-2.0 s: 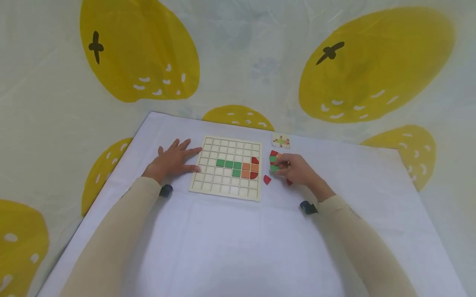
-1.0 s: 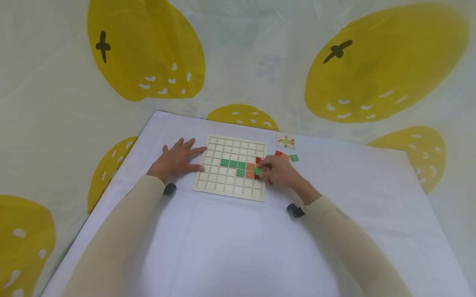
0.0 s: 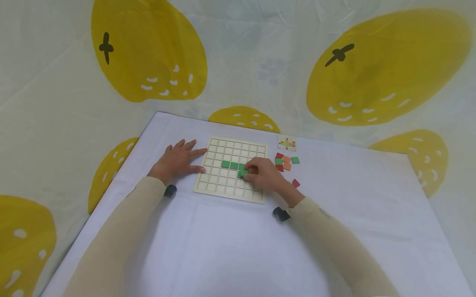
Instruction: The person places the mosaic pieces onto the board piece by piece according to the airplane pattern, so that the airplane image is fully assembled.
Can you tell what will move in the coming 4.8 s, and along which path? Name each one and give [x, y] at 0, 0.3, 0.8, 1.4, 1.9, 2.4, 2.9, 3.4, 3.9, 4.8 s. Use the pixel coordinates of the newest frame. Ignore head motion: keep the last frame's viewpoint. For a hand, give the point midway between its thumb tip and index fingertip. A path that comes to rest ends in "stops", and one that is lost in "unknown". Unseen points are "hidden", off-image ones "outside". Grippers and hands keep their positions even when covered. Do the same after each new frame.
green square tile: [244, 172] [239, 174] [236, 173] stops
right hand: [247, 174] [243, 175] [240, 174] [236, 174] [235, 174] [235, 174] [246, 169] [281, 161] [286, 160] [281, 162]

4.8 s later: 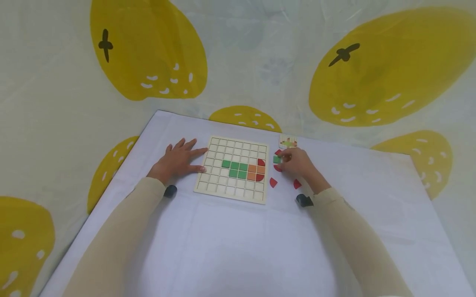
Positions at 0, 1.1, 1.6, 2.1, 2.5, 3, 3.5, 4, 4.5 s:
green square tile: [277, 160] [274, 161] [267, 162] [260, 165] [254, 168] [248, 170] [241, 172] [234, 173] [230, 172]
right hand: [282, 162] [277, 162] [271, 164] [265, 168] [259, 170] [252, 171] [245, 172] [238, 174] [235, 174]

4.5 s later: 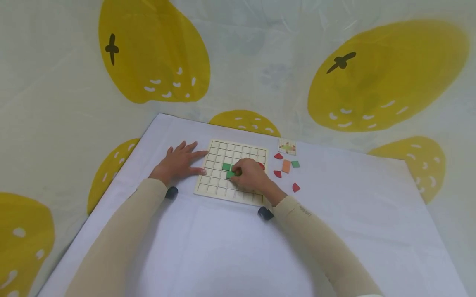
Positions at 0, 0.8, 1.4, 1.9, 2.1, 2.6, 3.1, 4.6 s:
right hand: [235, 177] [230, 177] [229, 177] [239, 172] [250, 170] [288, 166] [301, 165] [302, 166]

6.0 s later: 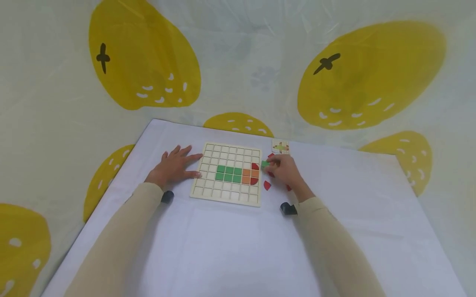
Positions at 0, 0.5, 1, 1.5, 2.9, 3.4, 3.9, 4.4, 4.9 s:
green square tile: [265, 164] [253, 168] [238, 172] [224, 174] [211, 175] stops
right hand: [270, 166] [258, 169] [243, 172] [228, 175] [214, 177] [213, 177] [232, 181] [270, 181] [270, 187]

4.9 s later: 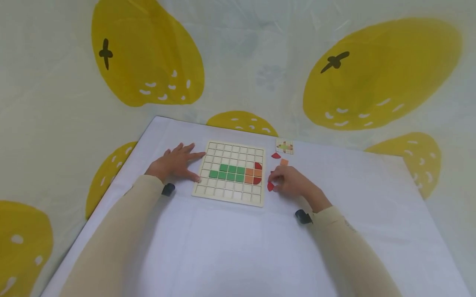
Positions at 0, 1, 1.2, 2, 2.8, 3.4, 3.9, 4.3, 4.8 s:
red quarter-circle tile: [271, 186] [258, 182] [255, 181] [243, 176] [231, 174] [222, 170] [216, 167] stops
right hand: [274, 186] [264, 183] [260, 184] [247, 178] [235, 176] [225, 173] [221, 168] stops

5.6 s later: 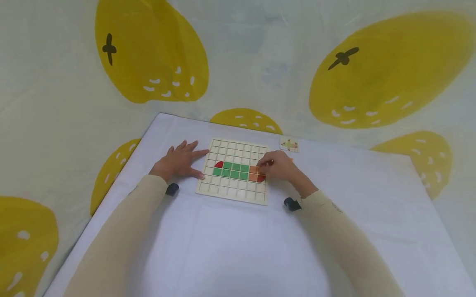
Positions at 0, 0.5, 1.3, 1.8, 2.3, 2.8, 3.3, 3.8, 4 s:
red quarter-circle tile: [298, 185] [298, 185] [297, 185] [292, 184] [277, 180] [264, 176] [249, 174] [233, 171] [228, 172]
right hand: [262, 169] [281, 173] [302, 185] [297, 184] [283, 179] [270, 177] [254, 174] [238, 173] [233, 173]

